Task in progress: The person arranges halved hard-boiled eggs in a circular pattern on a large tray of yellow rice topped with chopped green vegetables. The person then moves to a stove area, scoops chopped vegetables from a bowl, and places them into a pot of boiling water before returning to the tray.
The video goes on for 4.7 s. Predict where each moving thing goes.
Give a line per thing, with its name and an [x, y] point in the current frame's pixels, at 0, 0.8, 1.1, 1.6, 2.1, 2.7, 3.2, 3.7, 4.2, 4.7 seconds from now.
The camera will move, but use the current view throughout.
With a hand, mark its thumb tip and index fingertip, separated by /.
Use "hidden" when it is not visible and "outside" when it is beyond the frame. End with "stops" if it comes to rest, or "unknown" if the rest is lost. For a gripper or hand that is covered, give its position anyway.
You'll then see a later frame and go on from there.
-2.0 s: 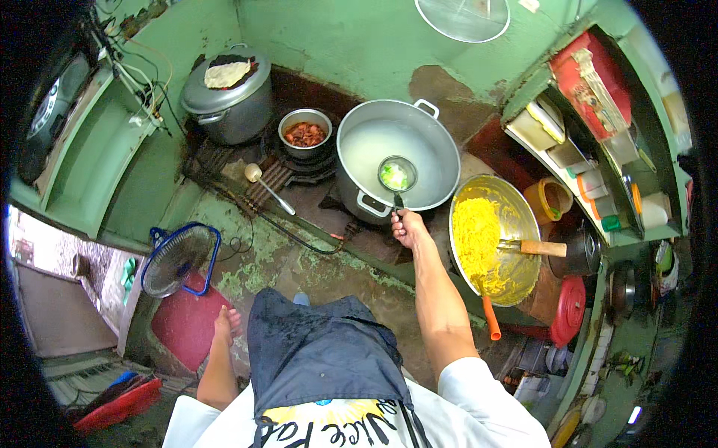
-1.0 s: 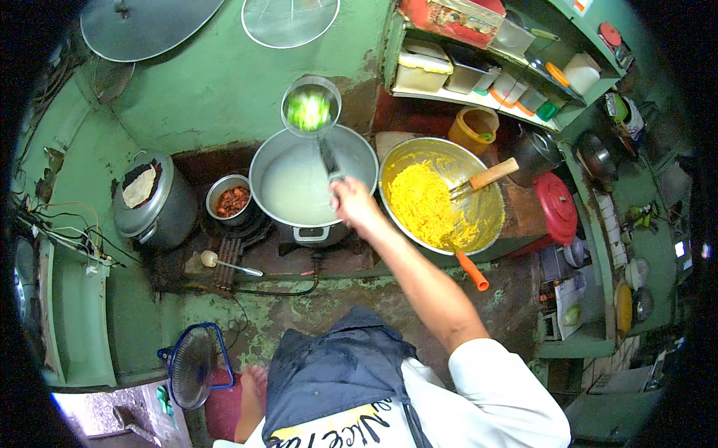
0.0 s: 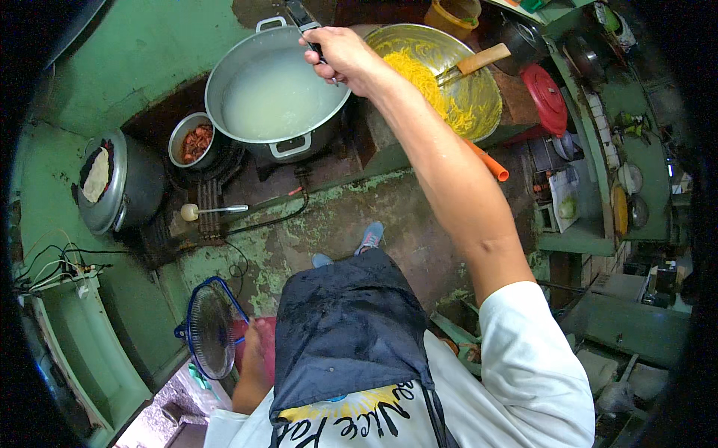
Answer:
small mesh strainer with black handle: [297, 9] [277, 64] [272, 82] [596, 53] [613, 127] [645, 227] [634, 222] [637, 218] [641, 207] [648, 209]
portion of chopped green vegetables: hidden hidden [259, 88] outside [593, 119] [643, 231] [628, 221] [622, 213] stops
left hand: [247, 314]/[261, 317] [268, 308]/[281, 311] [265, 298]/[279, 300] [339, 264]/[349, 273] [421, 197]/[420, 212] [489, 121]/[489, 132] [566, 127]/[560, 134] [594, 152]/[588, 159] [588, 137]/[585, 144] [600, 144]/[596, 152]
right hand: [305, 40]/[300, 50] [287, 54]/[282, 64] [290, 116]/[294, 125] [555, 53]/[551, 54] [607, 146]/[606, 146] [636, 233]/[637, 235] [622, 234]/[619, 232] [625, 231]/[624, 229] [634, 218]/[635, 213] [639, 216]/[638, 211]

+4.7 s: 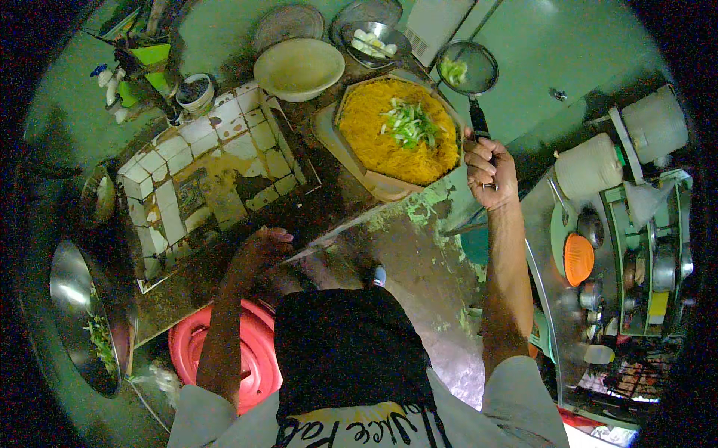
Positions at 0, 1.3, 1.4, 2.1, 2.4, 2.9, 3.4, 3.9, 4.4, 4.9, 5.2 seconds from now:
small mesh strainer with black handle: [468, 73] [85, 308] [80, 303] [86, 307] stops
hard-boiled egg half: hidden hidden hidden hidden hidden hidden [364, 42] [405, 41] [305, 143] [286, 224] [325, 204]
small kitchen knife: [374, 46] [374, 46] [374, 46] [374, 46] [365, 55] [421, 43] [490, 93] [489, 120] [451, 149] [441, 146] [408, 146]
left hand: [262, 230]/[284, 236] [210, 361]/[222, 344] [208, 356]/[219, 338] [240, 166]/[258, 172] [319, 113]/[306, 117] [376, 45]/[368, 41] [374, 39]/[362, 41] [420, 35]/[408, 41] [311, 135]/[312, 131] [279, 211]/[281, 202] [322, 189]/[320, 184]
right hand: [487, 144]/[470, 133] [102, 326]/[106, 322] [95, 328]/[95, 317] [403, 71]/[401, 70] [375, 61]/[375, 58] [429, 56]/[426, 50] [493, 108]/[489, 108] [488, 134]/[485, 134] [454, 175]/[453, 169] [444, 171]/[446, 159] [404, 169]/[403, 155]

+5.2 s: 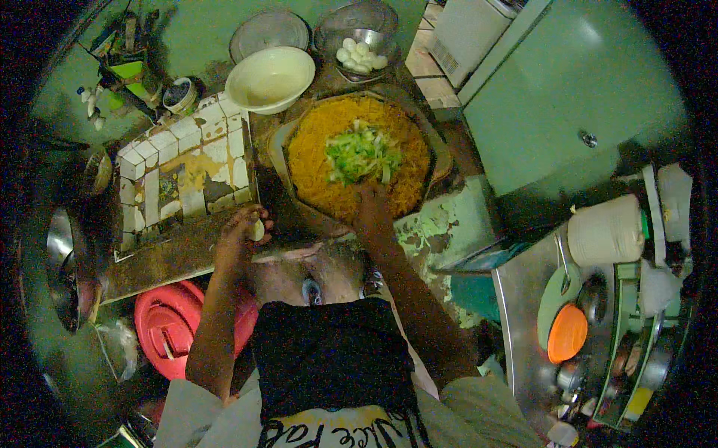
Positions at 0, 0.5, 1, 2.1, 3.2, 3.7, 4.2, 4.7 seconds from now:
hard-boiled egg half: [257, 230] [298, 178] [268, 255] [243, 213] [250, 212] [247, 223] [248, 239] [251, 222]
small kitchen knife: [369, 174] [361, 153] [377, 162] [394, 194] [394, 177] [366, 164] [365, 131] [403, 162]
left hand: [252, 215]/[258, 208] [311, 174]/[307, 171] [262, 240]/[262, 235] [242, 208]/[249, 201] [246, 203]/[254, 199] [248, 215]/[250, 207] [245, 232]/[246, 223] [245, 220]/[249, 210]
right hand: [363, 200]/[366, 183] [387, 141]/[382, 137] [399, 148]/[392, 144] [388, 218]/[388, 204] [410, 194]/[407, 179] [379, 164]/[374, 157] [381, 125]/[380, 110] [422, 156]/[422, 148]

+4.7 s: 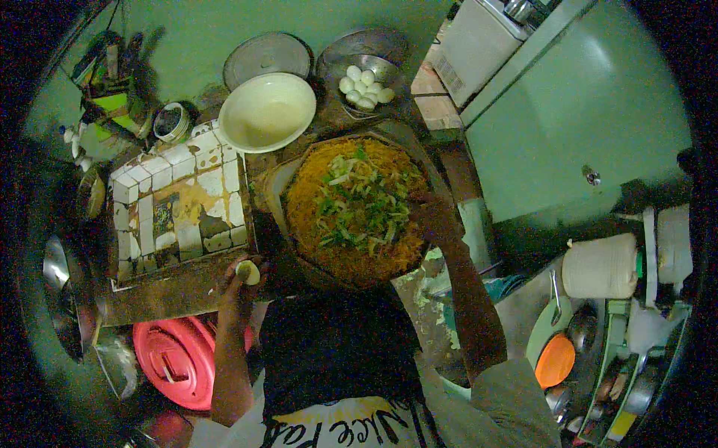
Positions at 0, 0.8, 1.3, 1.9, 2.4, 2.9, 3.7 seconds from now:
small kitchen knife: [402, 200] [426, 220] [420, 225] [379, 253] [350, 222] [348, 205] [400, 174]
right hand: [423, 201]/[423, 192] [436, 245]/[438, 237] [430, 247]/[432, 239] [394, 279]/[389, 262] [351, 251]/[349, 229] [352, 238]/[353, 215] [424, 195]/[423, 185]

